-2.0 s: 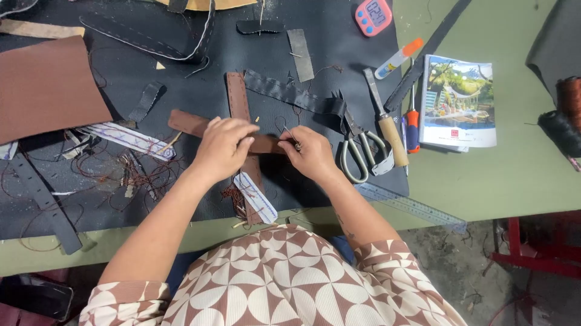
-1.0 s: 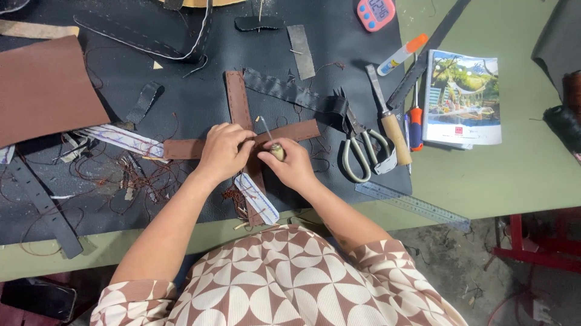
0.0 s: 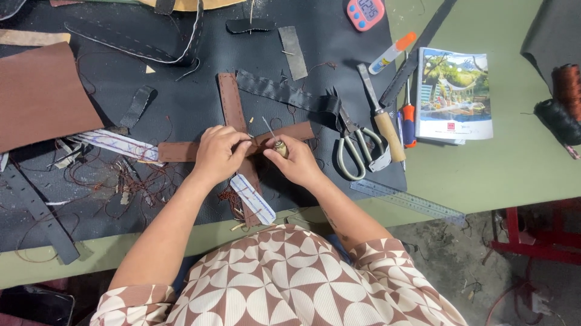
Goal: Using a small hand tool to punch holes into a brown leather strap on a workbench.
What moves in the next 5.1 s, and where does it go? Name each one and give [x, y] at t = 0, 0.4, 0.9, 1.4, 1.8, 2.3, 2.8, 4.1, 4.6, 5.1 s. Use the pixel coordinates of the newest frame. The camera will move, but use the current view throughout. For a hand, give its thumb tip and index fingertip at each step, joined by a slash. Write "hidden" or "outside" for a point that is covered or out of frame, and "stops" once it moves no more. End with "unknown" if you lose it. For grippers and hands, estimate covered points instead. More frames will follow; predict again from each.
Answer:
wooden-handled awl: [280, 146] [287, 165] [277, 169] [276, 167] [276, 166] [276, 165] [274, 163] [263, 154] stops
left hand: [247, 142]/[248, 140] [245, 144]/[249, 139] [245, 145]/[249, 139] [246, 145]/[250, 139] [245, 145]/[250, 139] [249, 143]/[252, 139] [254, 136]/[250, 141] [252, 133]/[249, 136] [245, 146]/[239, 125] [247, 138]/[246, 136]
right hand: [267, 150]/[267, 144] [283, 174]/[283, 156] [276, 174]/[271, 155] [275, 173]/[269, 154] [276, 172]/[269, 155] [275, 172]/[268, 155] [272, 168]/[266, 152] [261, 154]/[253, 139] [265, 152]/[260, 143] [261, 156]/[257, 147]

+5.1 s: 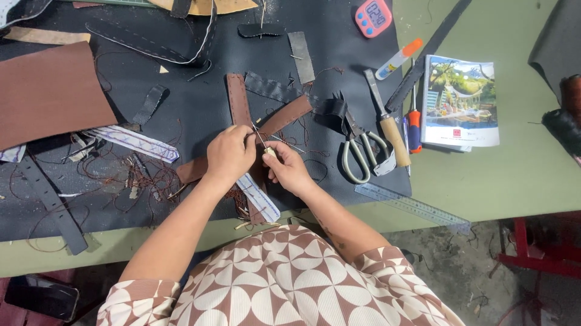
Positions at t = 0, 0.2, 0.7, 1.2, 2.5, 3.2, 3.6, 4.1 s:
brown leather strap with dark backing: [245, 141] [246, 143] [252, 144] [250, 146] [278, 137] [256, 151] [257, 155] [257, 158]
wooden-handled awl: [269, 152] [269, 154] [277, 165] [281, 164] [306, 154] [285, 171] stops
left hand: [253, 136]/[252, 135] [255, 135]/[254, 135] [250, 134]/[254, 136] [251, 137]/[256, 139] [263, 149]/[261, 136] [258, 155]/[262, 133] [257, 156]/[262, 136] [264, 161]/[267, 147]
right hand: [266, 155]/[263, 147] [267, 153]/[262, 149] [277, 152]/[263, 152] [275, 168]/[276, 157] [290, 149]/[294, 146] [282, 173]/[275, 153] [280, 175]/[274, 157] [280, 178]/[273, 163]

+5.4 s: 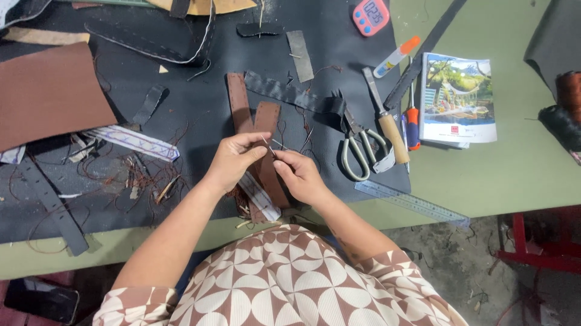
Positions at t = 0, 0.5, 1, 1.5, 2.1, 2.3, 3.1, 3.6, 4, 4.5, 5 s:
brown leather strap with dark backing: [266, 154] [292, 140] [267, 125] [264, 128] [261, 129] [260, 128] [261, 132] [257, 134] [257, 132] [258, 137] [257, 139]
wooden-handled awl: [281, 163] [316, 141] [275, 151] [272, 155] [272, 156] [271, 155] [282, 160] [271, 160] stops
brown leather strap with stitched edges: [247, 147] [247, 147] [247, 147] [247, 147] [247, 147] [247, 147] [234, 148] [221, 145] stops
left hand: [267, 149]/[270, 134] [276, 144]/[282, 140] [216, 143]/[219, 139] [255, 134]/[260, 123] [246, 126]/[252, 129] [246, 122]/[253, 124] [251, 151]/[254, 139] [243, 150]/[240, 128] [255, 141]/[251, 129] [257, 143]/[252, 137] [257, 141]/[254, 138]
right hand: [276, 159]/[267, 151] [315, 143]/[313, 128] [272, 154]/[269, 139] [268, 159]/[267, 141] [265, 160]/[265, 141] [264, 160]/[265, 143] [276, 156]/[275, 140] [264, 162]/[263, 146] [270, 161]/[264, 145] [271, 163]/[266, 148] [270, 164]/[266, 150]

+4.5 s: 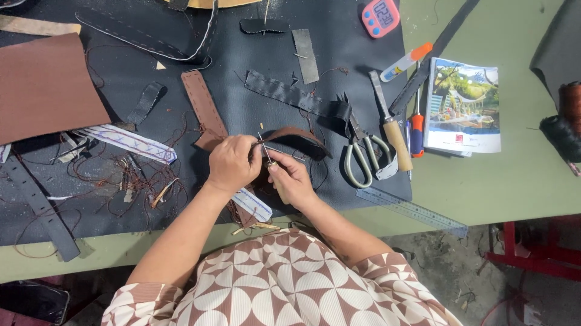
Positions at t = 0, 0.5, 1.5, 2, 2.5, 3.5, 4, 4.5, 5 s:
brown leather strap with dark backing: [260, 140] [259, 143] [260, 147] [258, 147] [258, 146] [268, 148] [271, 151] stops
wooden-handled awl: [271, 164] [272, 166] [279, 169] [287, 183] [284, 174] [287, 170] [288, 173] [299, 187] [289, 175]
left hand: [259, 147]/[254, 140] [259, 147]/[257, 143] [255, 140]/[255, 145] [254, 143]/[255, 146] [255, 145]/[258, 148] [264, 149]/[265, 151] [267, 154]/[269, 157] [269, 151]/[273, 148] [265, 150]/[271, 151]
right hand: [272, 168]/[268, 152] [271, 168]/[267, 154] [274, 178]/[271, 161] [285, 173]/[270, 165] [287, 176]/[275, 167] [286, 171]/[272, 153] [289, 174]/[274, 158] [293, 171]/[277, 171] [285, 172]/[277, 171]

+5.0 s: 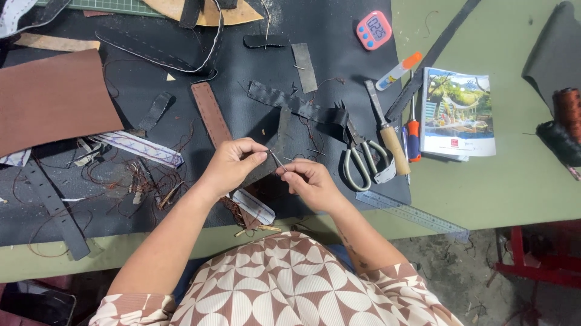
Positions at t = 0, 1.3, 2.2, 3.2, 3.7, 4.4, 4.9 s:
brown leather strap with dark backing: [274, 154] [277, 154] [206, 122] [251, 146] [275, 164] [274, 155] [274, 149]
wooden-handled awl: [289, 177] [293, 177] [311, 173] [299, 166] [304, 165] [307, 155] [300, 156]
left hand: [266, 153]/[272, 154] [268, 158]/[274, 157] [198, 123]/[179, 114] [265, 156]/[267, 143] [271, 164]/[279, 139] [273, 156]/[277, 149] [268, 149]/[271, 148]
right hand: [285, 174]/[277, 174] [289, 174]/[281, 179] [310, 154]/[296, 149] [284, 169]/[283, 168] [288, 172]/[287, 174] [288, 156]/[287, 151] [285, 152]/[284, 144]

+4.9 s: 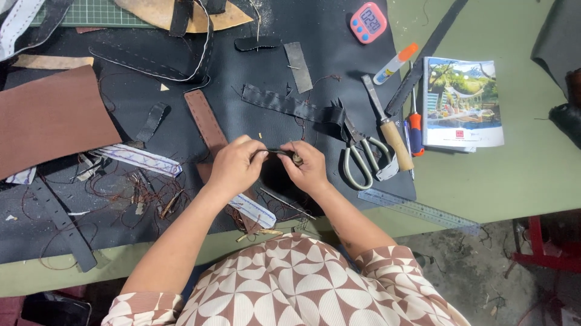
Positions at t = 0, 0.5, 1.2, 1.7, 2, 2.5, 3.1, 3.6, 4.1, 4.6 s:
brown leather strap with dark backing: [271, 152] [257, 142] [254, 142] [250, 151] stops
wooden-handled awl: [297, 158] [311, 140] [325, 145] [277, 165] stops
left hand: [264, 153]/[266, 151] [247, 143]/[251, 143] [245, 143]/[250, 141] [241, 146]/[252, 139] [241, 146]/[251, 140] [241, 146]/[251, 141] [241, 146]/[252, 141] [242, 147]/[252, 142] [244, 148]/[252, 142] [252, 138]/[248, 149]
right hand: [281, 155]/[280, 147] [307, 142]/[310, 124] [328, 140]/[333, 123] [276, 171]/[272, 155] [275, 176]/[270, 161] [275, 176]/[271, 163] [276, 175]/[270, 162] [276, 174]/[271, 162] [276, 173]/[270, 161] [272, 171]/[267, 154]

